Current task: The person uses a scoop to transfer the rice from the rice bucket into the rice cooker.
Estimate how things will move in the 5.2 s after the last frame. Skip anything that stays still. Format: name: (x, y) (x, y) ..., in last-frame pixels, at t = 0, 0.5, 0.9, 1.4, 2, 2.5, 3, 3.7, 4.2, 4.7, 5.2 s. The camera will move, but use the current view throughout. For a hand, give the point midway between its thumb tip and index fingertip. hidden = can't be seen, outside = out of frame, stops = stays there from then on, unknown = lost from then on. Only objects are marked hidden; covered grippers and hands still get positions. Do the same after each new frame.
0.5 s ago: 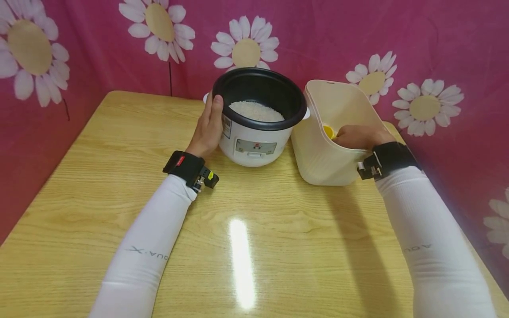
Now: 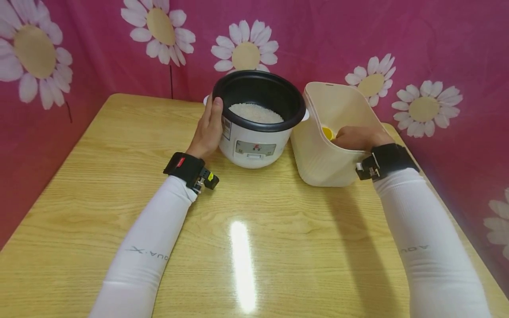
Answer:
yellow plastic scoop: (328, 133) (328, 132) (329, 128) (331, 126) (334, 120) (345, 111) (355, 107) (339, 87) (303, 81) (288, 85) (289, 74)
right hand: (329, 151) (329, 151) (333, 144) (333, 143) (337, 132) (347, 123) (360, 119) (345, 104) (314, 103) (303, 107) (306, 94)

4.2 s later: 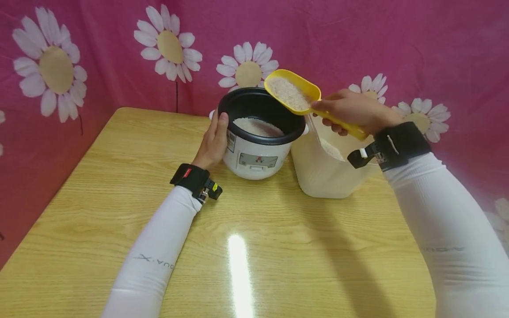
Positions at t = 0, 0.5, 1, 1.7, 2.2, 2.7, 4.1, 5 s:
yellow plastic scoop: (302, 97) (288, 101) (290, 91) (306, 84) (343, 87) (363, 103) (347, 151) (346, 155)
right hand: (313, 117) (302, 121) (305, 109) (320, 102) (357, 105) (375, 121) (357, 156) (354, 162)

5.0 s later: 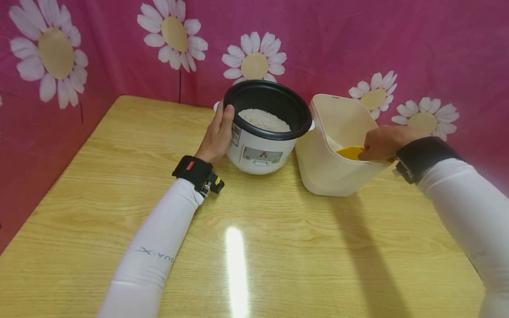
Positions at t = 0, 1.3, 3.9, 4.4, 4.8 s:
right hand: (360, 160) (348, 161) unknown

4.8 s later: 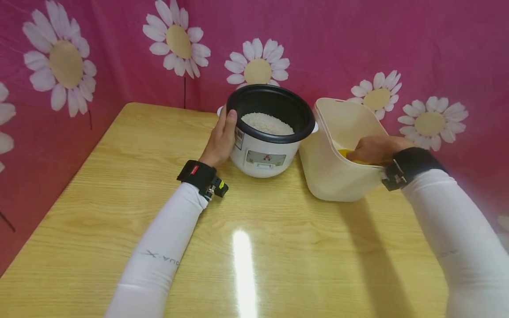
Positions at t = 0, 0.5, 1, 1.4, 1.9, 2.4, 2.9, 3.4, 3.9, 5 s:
yellow plastic scoop: hidden (348, 149) (352, 144) (357, 137) (365, 132) (372, 128) (357, 119) (330, 106) (313, 97) (307, 89)

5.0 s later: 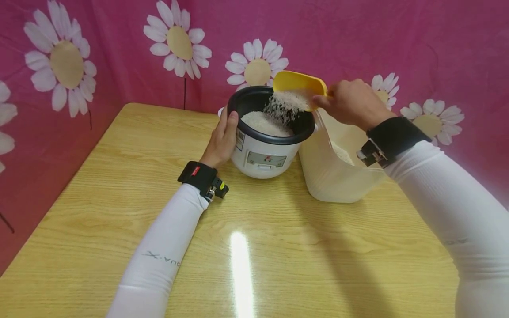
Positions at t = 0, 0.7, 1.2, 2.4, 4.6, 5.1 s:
yellow plastic scoop: (308, 90) (312, 86) (331, 79) (365, 125) (351, 157) (348, 157)
right hand: (324, 106) (328, 104) (347, 99) (381, 138) (356, 166) (351, 167)

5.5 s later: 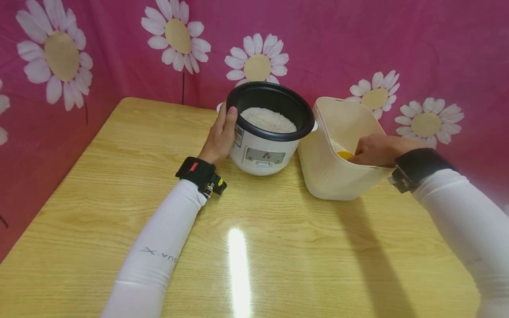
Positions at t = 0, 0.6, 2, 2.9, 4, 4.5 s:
yellow plastic scoop: (346, 155) (346, 156) (360, 153) (367, 147) (369, 125) (342, 106)
right hand: (346, 167) (351, 167) (372, 161) (384, 153) (381, 132) (355, 119)

